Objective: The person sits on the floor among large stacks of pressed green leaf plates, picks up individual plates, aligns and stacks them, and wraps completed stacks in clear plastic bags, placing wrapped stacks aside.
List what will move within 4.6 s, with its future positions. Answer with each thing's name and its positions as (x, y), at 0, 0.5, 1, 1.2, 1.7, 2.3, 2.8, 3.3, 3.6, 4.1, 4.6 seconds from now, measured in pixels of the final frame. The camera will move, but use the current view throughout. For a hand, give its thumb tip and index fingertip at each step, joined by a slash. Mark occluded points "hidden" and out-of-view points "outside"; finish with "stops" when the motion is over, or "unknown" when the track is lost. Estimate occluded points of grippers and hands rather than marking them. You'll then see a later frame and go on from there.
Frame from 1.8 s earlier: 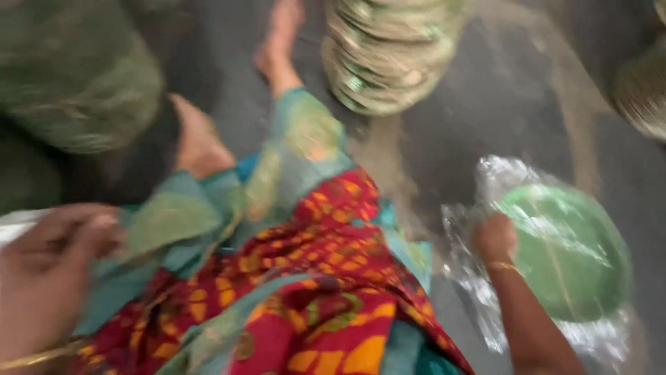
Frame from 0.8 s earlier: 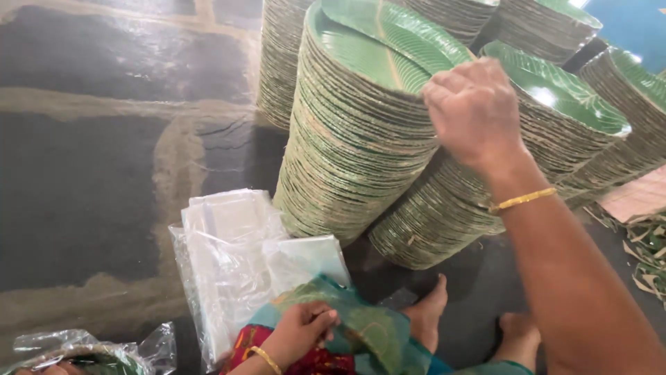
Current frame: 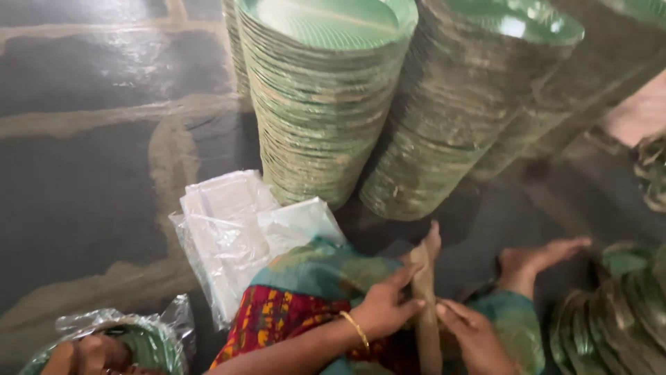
small stack of green leaf plates: (425, 307) (424, 299) (428, 298) (434, 305) (287, 161) (378, 287) (417, 281) (442, 301) (447, 300) (377, 295) (395, 299)
green leaf plate: hidden hidden hidden hidden (421, 280) outside hidden hidden hidden hidden hidden
left hand: (419, 301)/(416, 264) (420, 307)/(428, 267) (423, 308)/(431, 266) (442, 317)/(433, 265) (227, 214)/(212, 178) (328, 286)/(329, 242) (383, 299)/(382, 266) (427, 310)/(434, 278) (440, 322)/(442, 278) (325, 291)/(325, 264) (341, 307)/(342, 276)
right hand: (435, 305)/(424, 305) (436, 313)/(425, 307) (440, 318)/(427, 303) (426, 313)/(420, 295) (481, 352)/(474, 337) outside (647, 318)/(647, 325) (440, 337)/(425, 329) (447, 341)/(453, 346) unknown

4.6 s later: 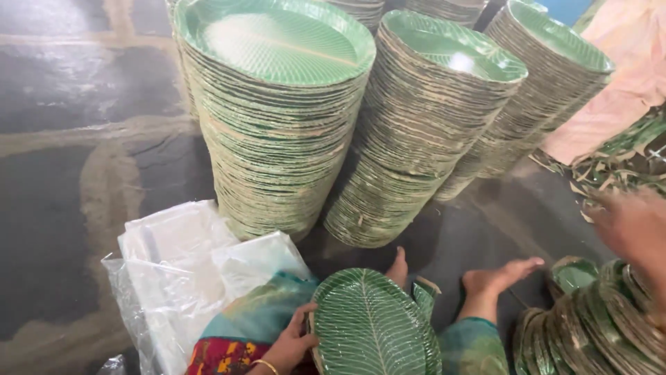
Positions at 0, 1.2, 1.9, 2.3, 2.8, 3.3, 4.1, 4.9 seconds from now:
small stack of green leaf plates: (373, 328) (352, 331) (378, 326) (382, 342) (376, 342) (373, 345) (444, 362) outside
green leaf plate: hidden (422, 291) (530, 264) (445, 240) stops
left hand: (317, 342)/(317, 307) (327, 329)/(326, 299) (332, 334)/(327, 292) (336, 350)/(330, 309) (338, 365)/(332, 320) (329, 349)/(321, 307) (378, 343)/(384, 329) outside
right hand: (565, 192)/(575, 180) (380, 352)/(379, 335) (584, 292)/(579, 299) (430, 186)/(437, 172) (333, 103)/(333, 96) unknown

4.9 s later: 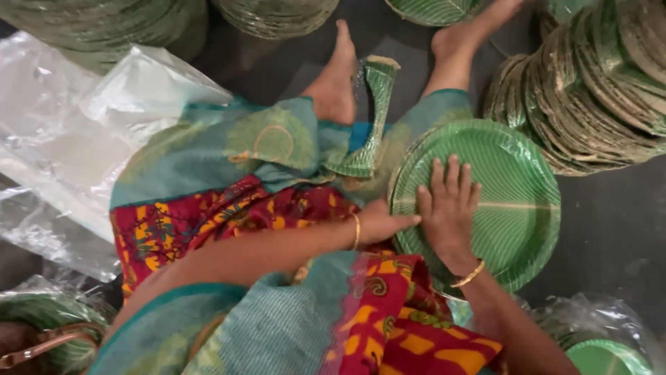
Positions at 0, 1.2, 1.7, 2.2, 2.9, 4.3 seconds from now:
small stack of green leaf plates: (476, 206) (456, 181) (455, 177) (454, 173) (352, 299) (352, 299)
green plate offcut strip: (375, 120) outside outside stops
clear plastic bag: (52, 224) (52, 224) (5, 177) outside (197, 71) (311, 180)
left hand: (417, 209)/(415, 196) outside (71, 172)/(37, 134) outside outside (286, 194)/(283, 192)
right hand: (422, 192)/(439, 162) (434, 213)/(437, 192) unknown

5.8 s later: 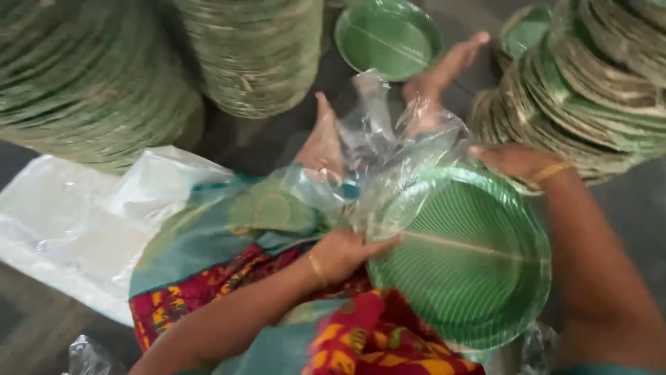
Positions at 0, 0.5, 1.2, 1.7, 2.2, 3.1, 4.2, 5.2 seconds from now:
small stack of green leaf plates: (460, 253) (354, 244) (306, 298) (590, 268) outside hidden hidden hidden
clear plastic bag: (401, 161) (361, 243) (288, 278) (523, 203) outside hidden hidden hidden
small stack of green leaf plates: hidden hidden hidden hidden hidden outside (324, 243) (204, 166)
left hand: (365, 259)/(390, 240) (279, 290)/(296, 266) (232, 230)/(247, 220) unknown
right hand: (475, 153)/(472, 155) (451, 332)/(451, 301) (357, 316)/(343, 267) (556, 336)/(570, 325) (587, 364)/(601, 373) outside (345, 249)/(334, 237) (372, 291)/(365, 287)

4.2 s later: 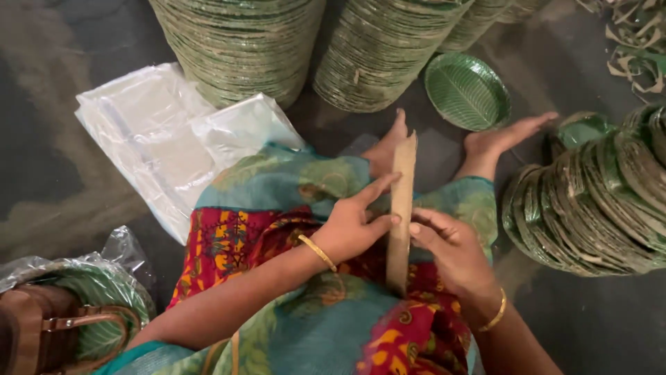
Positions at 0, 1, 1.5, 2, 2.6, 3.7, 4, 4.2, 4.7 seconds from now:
small stack of green leaf plates: (401, 214) (316, 101) (356, 208) (332, 213) (408, 193) (371, 200) (385, 207) (389, 198) (387, 205)
bunch of green leaf plates: hidden hidden outside outside (551, 165) outside hidden hidden hidden
left hand: (394, 220)/(396, 175) (242, 143)/(232, 114) (304, 211)/(302, 167) (276, 214)/(275, 184) (375, 206)/(371, 171) (310, 200)/(313, 182) (331, 209)/(332, 188) (335, 207)/(338, 186) (336, 215)/(340, 195)
right hand: (417, 227)/(404, 213) (406, 276)/(401, 270) (460, 234)/(460, 225) outside (512, 216)/(509, 204) outside (643, 59)/(654, 58) outside outside

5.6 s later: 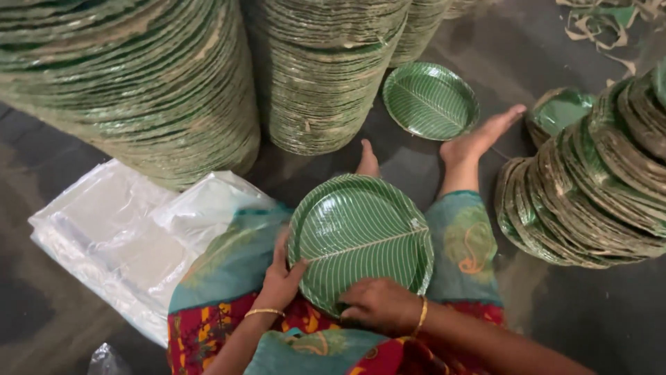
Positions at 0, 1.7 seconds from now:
small stack of green leaf plates: (360, 247) (343, 236)
left hand: (305, 262)/(289, 229) (310, 238)/(289, 212)
right hand: (346, 319)/(344, 304) (340, 305)/(336, 288)

